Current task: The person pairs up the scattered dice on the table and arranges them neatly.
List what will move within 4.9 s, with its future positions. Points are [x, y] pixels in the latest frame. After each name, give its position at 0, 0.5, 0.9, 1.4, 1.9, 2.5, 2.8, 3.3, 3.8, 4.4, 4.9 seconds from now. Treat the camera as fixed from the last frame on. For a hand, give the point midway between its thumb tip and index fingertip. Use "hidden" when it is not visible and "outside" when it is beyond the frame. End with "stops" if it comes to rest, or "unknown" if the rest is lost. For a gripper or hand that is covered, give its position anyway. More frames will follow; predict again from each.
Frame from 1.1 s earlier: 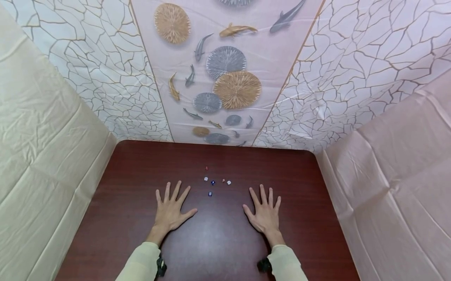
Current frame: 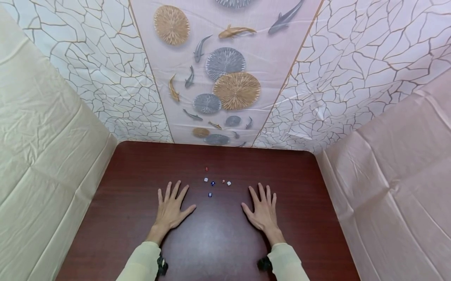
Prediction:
left hand: [197, 195] [202, 188] [205, 185] [207, 181] [210, 180] [210, 179] [211, 179] [210, 180] [210, 180] [208, 182] [207, 182]
right hand: [250, 195] [244, 190] [240, 188] [237, 186] [236, 185] [234, 184] [233, 184] [233, 184] [233, 184] [234, 185] [235, 190]

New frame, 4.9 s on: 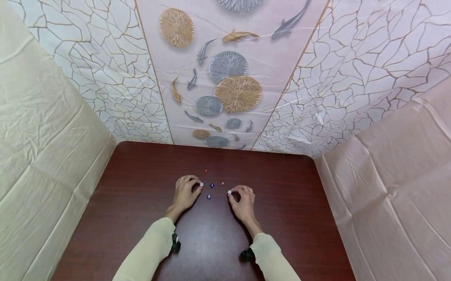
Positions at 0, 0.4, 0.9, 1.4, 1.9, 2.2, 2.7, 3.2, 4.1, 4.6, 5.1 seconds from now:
white die: [202, 184] [201, 185] [200, 187] [199, 194] [202, 203] [208, 206] [216, 210] stops
white die: [230, 192] [227, 200] [223, 209] stops
left hand: [207, 184] [206, 185] [205, 187] [204, 194] [207, 202] [213, 206] [221, 209] stops
right hand: [234, 192] [231, 200] [228, 209] stops

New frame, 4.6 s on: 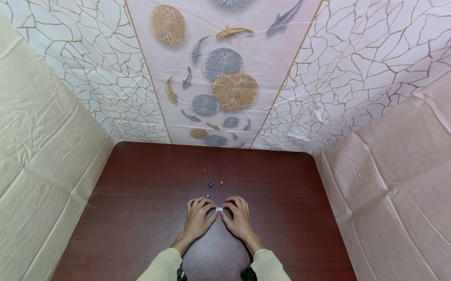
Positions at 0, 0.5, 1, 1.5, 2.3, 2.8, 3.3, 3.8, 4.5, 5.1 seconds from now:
blue die: [211, 185] [211, 185] [211, 185] [211, 185] [211, 185] [210, 185] [211, 185] [213, 183] [220, 189] [224, 199]
left hand: [222, 209] [222, 209] [222, 209] [222, 209] [222, 209] [222, 209] [222, 209] [222, 209] [219, 208] [212, 200]
right hand: [226, 210] [226, 209] [229, 204] [226, 190] [217, 183] [216, 184] [216, 184] [218, 182] [225, 189] [228, 198]

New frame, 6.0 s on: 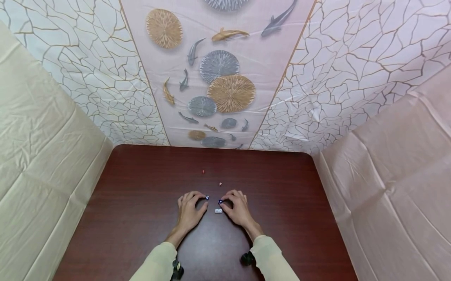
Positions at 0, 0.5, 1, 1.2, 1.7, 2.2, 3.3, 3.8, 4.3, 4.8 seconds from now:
blue die: [207, 197] [207, 197] [207, 197] [207, 197] [207, 198] [209, 199] [216, 202] stops
left hand: [211, 199] [212, 198] [213, 199] [213, 199] [212, 199] [213, 198] [220, 202] stops

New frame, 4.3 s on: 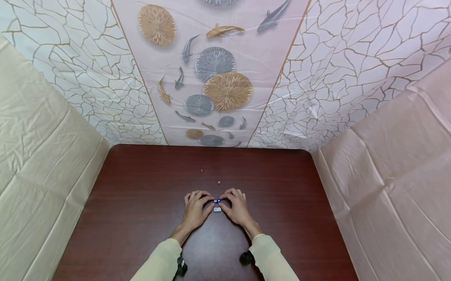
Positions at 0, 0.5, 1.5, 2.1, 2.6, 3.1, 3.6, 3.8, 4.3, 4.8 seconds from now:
right hand: [224, 200] [224, 201] [229, 194] [229, 183] [225, 181] [223, 181] [223, 181] [223, 182] [224, 183] [224, 187]

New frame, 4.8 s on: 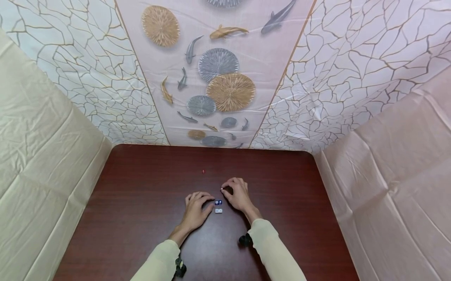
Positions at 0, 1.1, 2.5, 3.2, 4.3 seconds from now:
left hand: [219, 201] [212, 196] [206, 175] stops

